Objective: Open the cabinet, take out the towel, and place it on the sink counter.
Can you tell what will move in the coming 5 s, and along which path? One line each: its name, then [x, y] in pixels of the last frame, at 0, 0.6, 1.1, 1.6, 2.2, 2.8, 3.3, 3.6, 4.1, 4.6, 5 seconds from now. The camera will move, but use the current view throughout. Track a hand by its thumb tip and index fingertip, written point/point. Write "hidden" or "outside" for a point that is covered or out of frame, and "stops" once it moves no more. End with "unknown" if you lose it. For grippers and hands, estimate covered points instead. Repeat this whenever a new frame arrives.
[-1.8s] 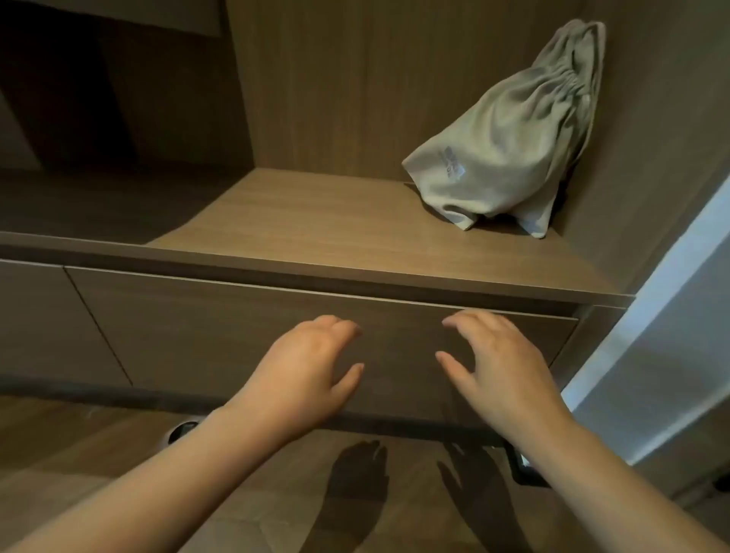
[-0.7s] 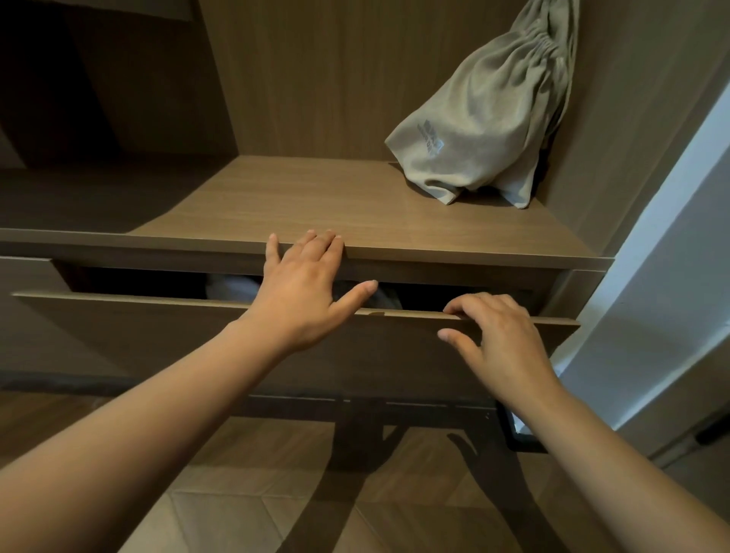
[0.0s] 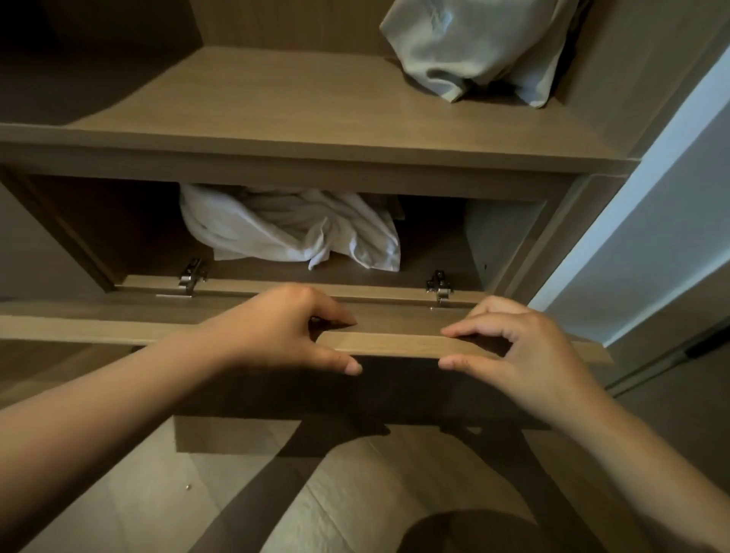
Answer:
wooden drop-down cabinet door: [291, 340] [292, 365] [297, 367] [300, 368] stops
bundle of white towels: [291, 226] [291, 226] [291, 226] [291, 226] [291, 226] [291, 226] [288, 214] [291, 215] [296, 228] [299, 238] [307, 243]
left hand: [358, 367]/[365, 318] [347, 453]/[376, 373] [343, 464]/[357, 391] [341, 454]/[348, 373] [313, 385]/[315, 364] [255, 333]/[259, 316] [241, 336]/[245, 321] [242, 338]/[244, 324] [242, 310]/[233, 283] [245, 259]/[213, 235] [244, 256]/[217, 237]
right hand: [443, 362]/[435, 333] [429, 463]/[415, 401] [412, 456]/[403, 408] [409, 431]/[409, 379] [379, 370]/[375, 334] [286, 286]/[291, 247] [269, 261]/[271, 222] [282, 257]/[272, 227] [310, 282]/[298, 264] [295, 290]/[317, 234] [292, 274]/[300, 254]

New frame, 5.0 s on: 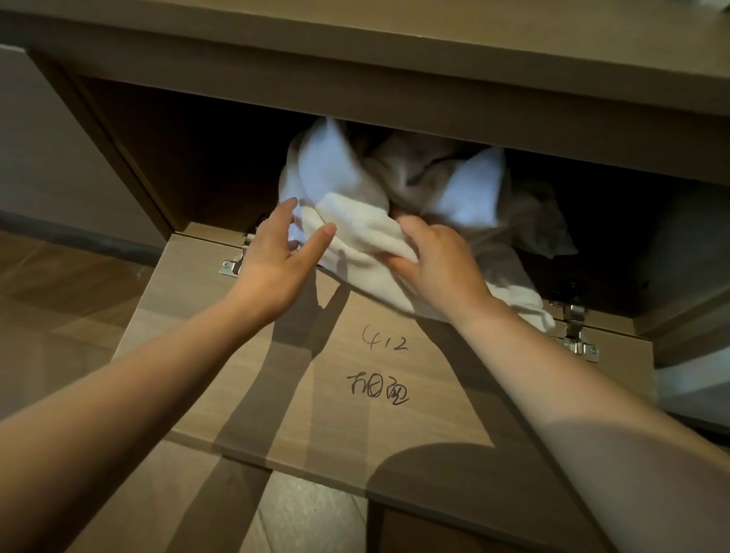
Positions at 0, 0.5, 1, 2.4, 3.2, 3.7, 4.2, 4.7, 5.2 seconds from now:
bundle of white towels: [405, 217] [427, 265] [438, 292] [434, 331] [524, 340] hidden hidden hidden hidden
left hand: [330, 225]/[297, 193] [373, 238]/[294, 205] [428, 258]/[327, 215] [384, 306]/[341, 282] [440, 200]/[447, 229] unknown
right hand: [382, 255]/[395, 230] [462, 350]/[452, 314] [519, 333]/[542, 245] [443, 340]/[494, 248] [566, 166]/[535, 167] unknown

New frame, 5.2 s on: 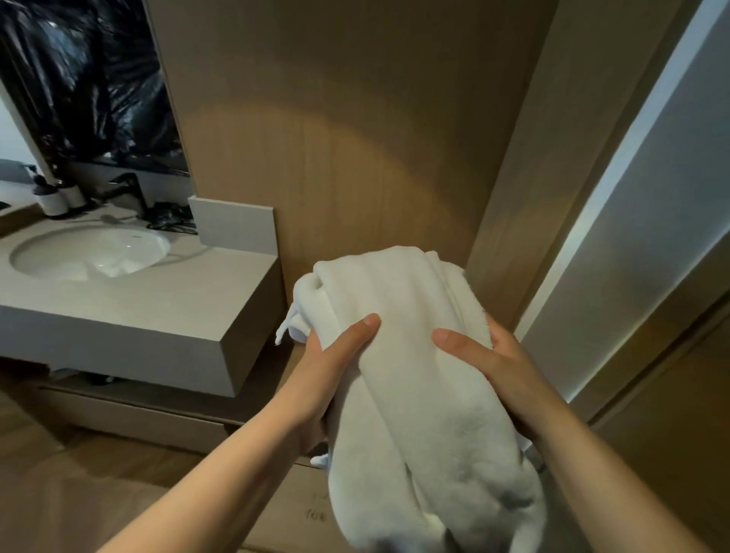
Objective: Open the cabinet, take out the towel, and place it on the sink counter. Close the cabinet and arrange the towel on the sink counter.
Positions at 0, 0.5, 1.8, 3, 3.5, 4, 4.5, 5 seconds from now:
bundle of white towels: [411, 393] [329, 380] [209, 280] [229, 295] [236, 293] [224, 286] [269, 293] [269, 293]
left hand: [374, 321]/[363, 305] [203, 314]/[210, 304] [61, 182]/[70, 196] [151, 250]/[134, 259] [174, 253]/[142, 267] [168, 260]/[155, 254] [272, 280]/[280, 269] [300, 380]/[321, 373]
right hand: [441, 334]/[438, 299] [264, 318]/[283, 279] [111, 175]/[106, 154] [178, 255]/[205, 238] [209, 255]/[234, 240] [221, 259]/[239, 245] [313, 316]/[338, 309] [310, 491]/[330, 504]

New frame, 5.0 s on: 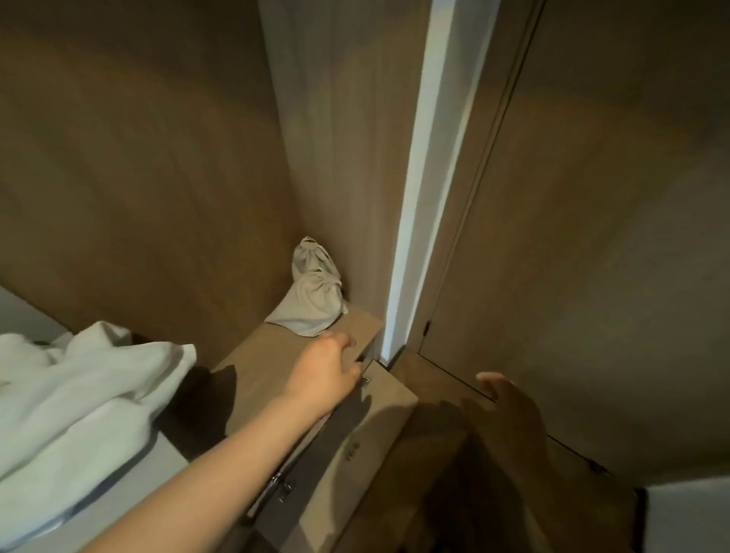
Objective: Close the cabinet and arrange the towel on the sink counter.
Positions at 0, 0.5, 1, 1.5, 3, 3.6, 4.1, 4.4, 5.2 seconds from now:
wooden drop-down cabinet door: [342, 462] [342, 462] [342, 462] [342, 462] [342, 462] [346, 450] [348, 450] stops
left hand: [358, 358]/[355, 335] [459, 359]/[451, 342] [478, 372]/[463, 362] [420, 422]/[407, 414] [395, 440]/[378, 423] [395, 446]/[378, 426] [398, 450]/[380, 425] [398, 452]/[382, 424] [398, 449]/[389, 431]
right hand: [462, 391]/[473, 380] [539, 381]/[544, 371] [522, 367]/[520, 350] [451, 401]/[446, 385] [413, 409]/[412, 393] [410, 413]/[410, 388] [412, 412]/[411, 393] [413, 407]/[413, 389] [412, 419]/[402, 411]

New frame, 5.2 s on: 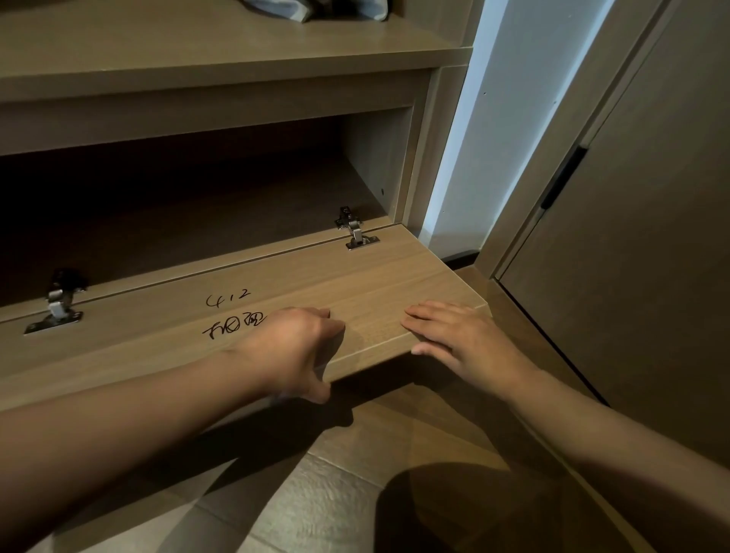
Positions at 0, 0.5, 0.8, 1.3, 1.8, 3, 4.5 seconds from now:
wooden drop-down cabinet door: [228, 325] [231, 332] [225, 298] [231, 270] [218, 235] [226, 209] [8, 161]
left hand: [331, 388]/[339, 338] [346, 290]/[348, 227] [316, 174]/[285, 100] [324, 160]/[268, 50] [308, 185]/[263, 35] [302, 144]/[266, 54] outside
right hand: [415, 348]/[400, 318] [417, 332]/[403, 306] [413, 274]/[395, 252] [402, 222]/[392, 199] [380, 160]/[393, 63] [346, 87]/[397, 54] outside

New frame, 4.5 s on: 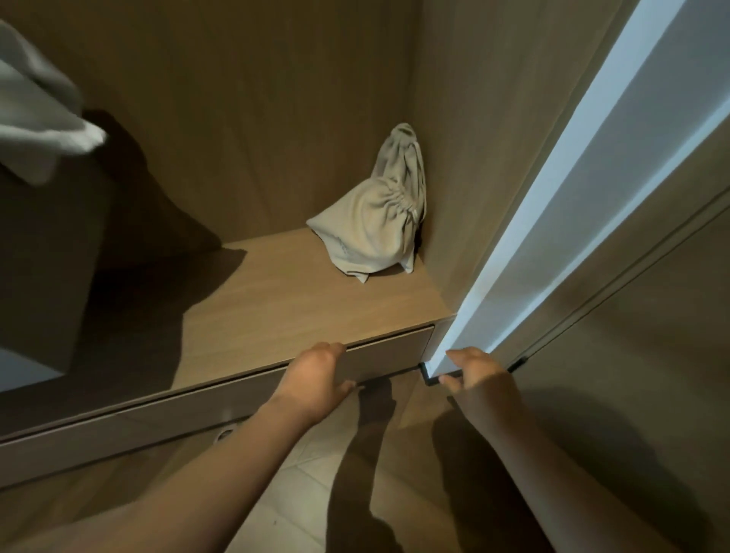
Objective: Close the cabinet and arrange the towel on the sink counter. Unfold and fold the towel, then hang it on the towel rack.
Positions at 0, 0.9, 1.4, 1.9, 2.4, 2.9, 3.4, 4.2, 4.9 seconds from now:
bundle of white towels: [40, 114] [40, 114] [40, 114] [40, 114] [40, 114] [40, 114] [40, 114] outside outside

